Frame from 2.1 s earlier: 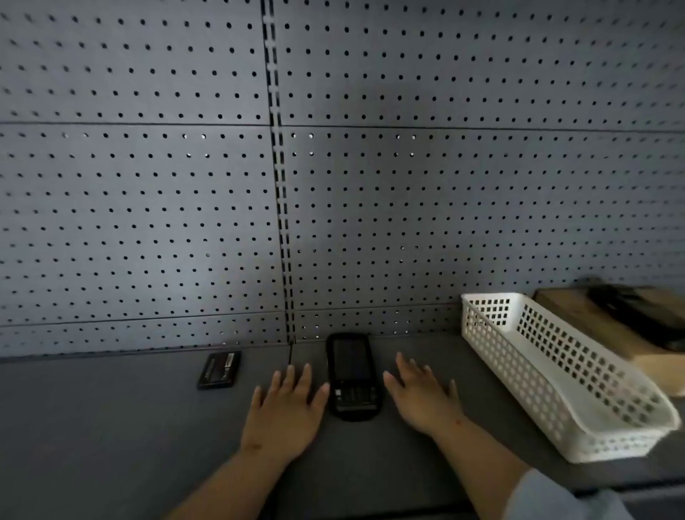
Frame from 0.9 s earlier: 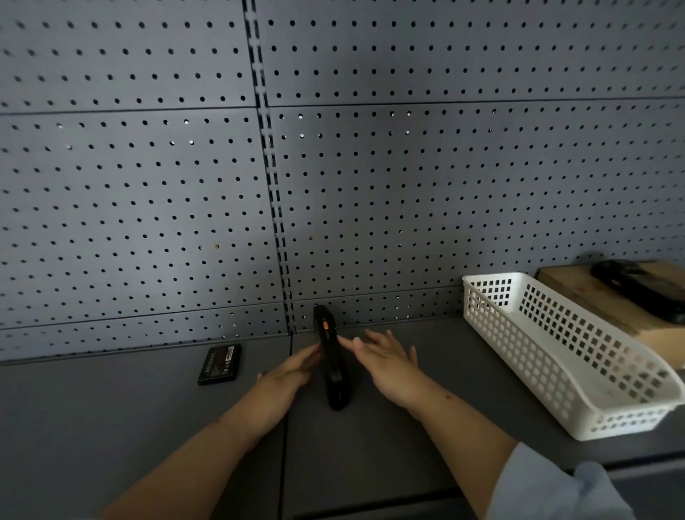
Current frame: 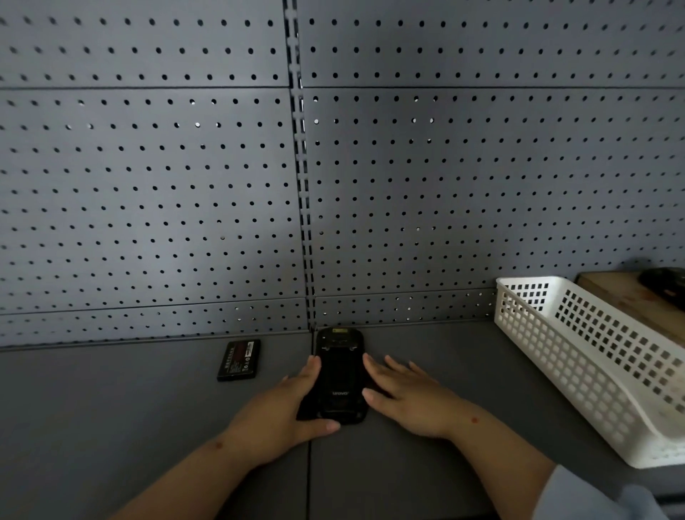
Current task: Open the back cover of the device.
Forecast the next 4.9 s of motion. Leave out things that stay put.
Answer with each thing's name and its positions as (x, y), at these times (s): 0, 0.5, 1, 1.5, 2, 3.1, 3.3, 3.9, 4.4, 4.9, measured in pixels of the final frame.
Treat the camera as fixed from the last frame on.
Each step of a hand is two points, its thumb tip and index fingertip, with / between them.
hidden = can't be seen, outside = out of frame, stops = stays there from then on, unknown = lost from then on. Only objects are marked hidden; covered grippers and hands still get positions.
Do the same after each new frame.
right hand: (363, 389)/(361, 351) (370, 384)/(362, 351) (358, 341)/(340, 320) (359, 337)/(341, 321) (351, 336)/(350, 327) (322, 343)/(332, 331) (322, 346)/(338, 338) (356, 319)/(322, 338) (363, 341)/(339, 341) (351, 341)/(341, 340)

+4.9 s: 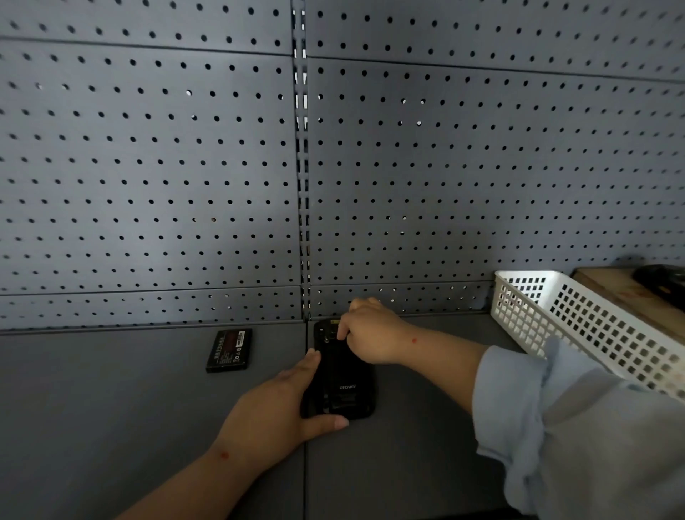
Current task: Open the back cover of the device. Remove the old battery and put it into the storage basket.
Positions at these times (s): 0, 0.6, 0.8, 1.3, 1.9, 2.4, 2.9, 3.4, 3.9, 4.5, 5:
black back cover: (345, 371) (345, 371) (345, 371) (344, 369) (346, 370) (383, 340) (452, 384) (445, 383) (442, 381) (449, 387) (449, 387)
left hand: (350, 436)/(324, 338) (353, 432)/(324, 339) (352, 433)/(324, 340) (341, 430)/(321, 339) (342, 431)/(324, 338) (344, 431)/(325, 340) (348, 433)/(323, 344) (351, 429)/(323, 345) (356, 422)/(326, 346) (351, 421)/(332, 345) (352, 440)/(331, 347)
right hand: (348, 332)/(337, 330) (349, 328)/(329, 321) (339, 336)/(341, 338) (356, 338)/(340, 327) (357, 331)/(344, 328) (380, 304)/(367, 306) (428, 352)/(418, 342) (440, 412)/(425, 340) (434, 409)/(423, 338) (381, 383)/(370, 327) (361, 386)/(344, 340)

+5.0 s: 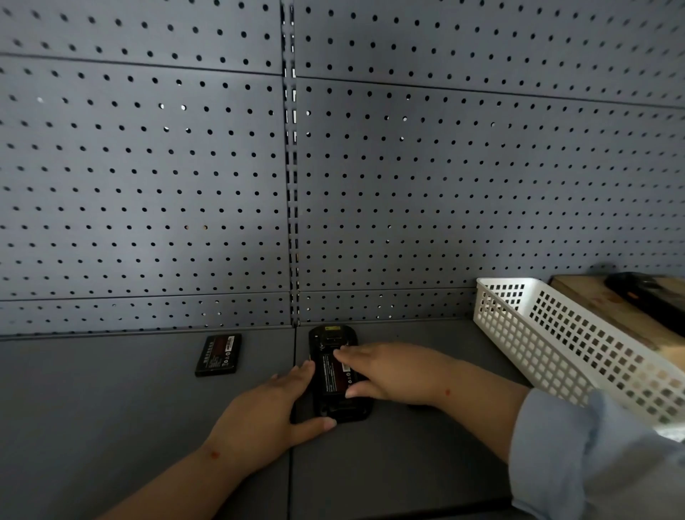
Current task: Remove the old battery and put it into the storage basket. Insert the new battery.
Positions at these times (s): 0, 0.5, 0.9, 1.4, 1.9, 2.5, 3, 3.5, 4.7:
black battery with red label: (338, 372) (340, 361) (344, 365) (502, 250) hidden hidden hidden hidden hidden
black battery with red label: (218, 354) (218, 354) (218, 354) (218, 354) (218, 354) (218, 354) (218, 354) (218, 354) (237, 352)
left hand: (335, 437)/(318, 351) (339, 432)/(320, 351) (329, 430)/(318, 349) (333, 430)/(318, 351) (334, 429)/(317, 351) (331, 431)/(317, 351) (330, 429)/(316, 351) (334, 428)/(315, 354) (248, 357)/(227, 354)
right hand: (346, 388)/(331, 344) (345, 347)/(336, 343) (352, 361)/(355, 356) (524, 261)/(517, 263) (554, 341)/(552, 331) unknown

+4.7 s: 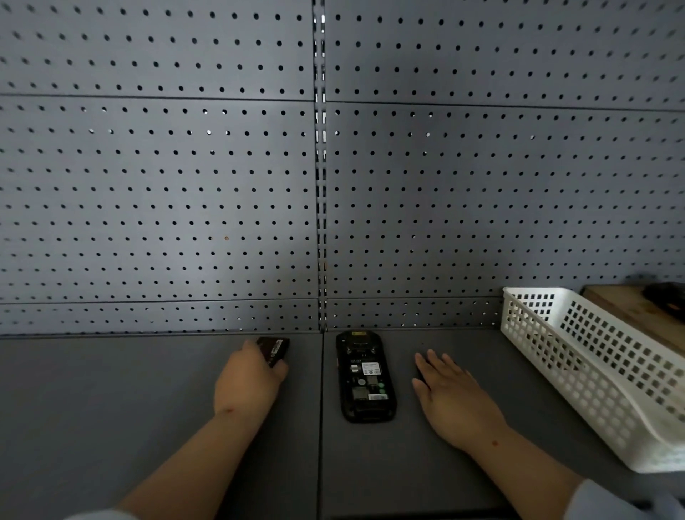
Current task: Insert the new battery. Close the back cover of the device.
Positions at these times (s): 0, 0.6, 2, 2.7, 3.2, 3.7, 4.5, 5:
black back cover: (454, 379) (454, 379) (454, 379) (454, 379) (454, 379) (454, 379) (450, 383) (427, 333)
black battery with red label: (270, 353) (342, 345) (368, 375) stops
left hand: (280, 359)/(261, 355) (365, 364)/(338, 325) (368, 390)/(364, 370) (359, 390)/(355, 355) (354, 387)/(350, 352) (352, 380)/(359, 377) (350, 391)/(359, 375) (349, 387)/(359, 372)
right hand: (414, 375)/(416, 347) (407, 376)/(416, 347) (376, 371)/(372, 365) (376, 384)/(373, 353) (374, 386)/(372, 356) (375, 375)/(369, 361) (452, 410)/(437, 349) (430, 333)/(424, 318)

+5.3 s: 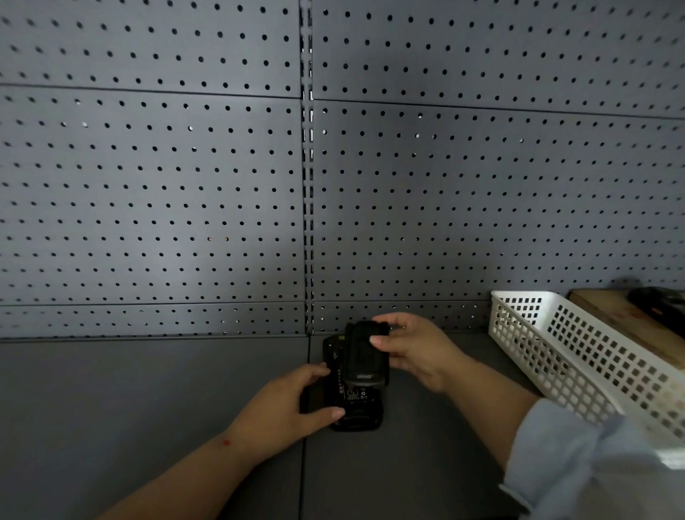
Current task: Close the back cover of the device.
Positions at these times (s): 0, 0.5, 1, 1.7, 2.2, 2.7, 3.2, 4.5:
black back cover: (366, 354) (354, 362) (354, 376) (355, 382) stops
left hand: (342, 412)/(338, 366) (351, 435)/(339, 349) (351, 432)/(350, 358) (349, 430)/(351, 365) stops
right hand: (370, 343)/(368, 323) (359, 350)/(356, 327) (355, 364)/(348, 339) (357, 371)/(359, 328) (356, 368)/(355, 342) (358, 368)/(361, 344) (356, 370)/(365, 347) (345, 362)/(334, 345)

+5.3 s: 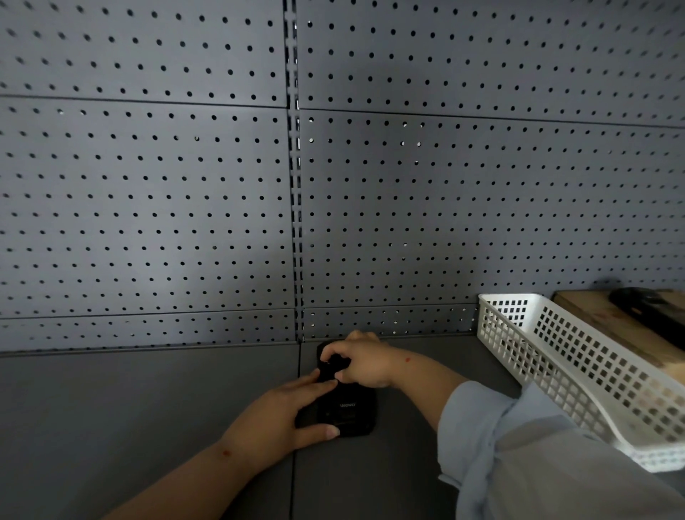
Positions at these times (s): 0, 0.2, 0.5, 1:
left hand: (336, 437)/(342, 373) (336, 436)/(342, 372) (339, 437)/(342, 373) (338, 436)/(328, 361)
right hand: (334, 371)/(320, 354) (334, 373)/(320, 353) (357, 368)/(353, 340) (366, 416)/(365, 364)

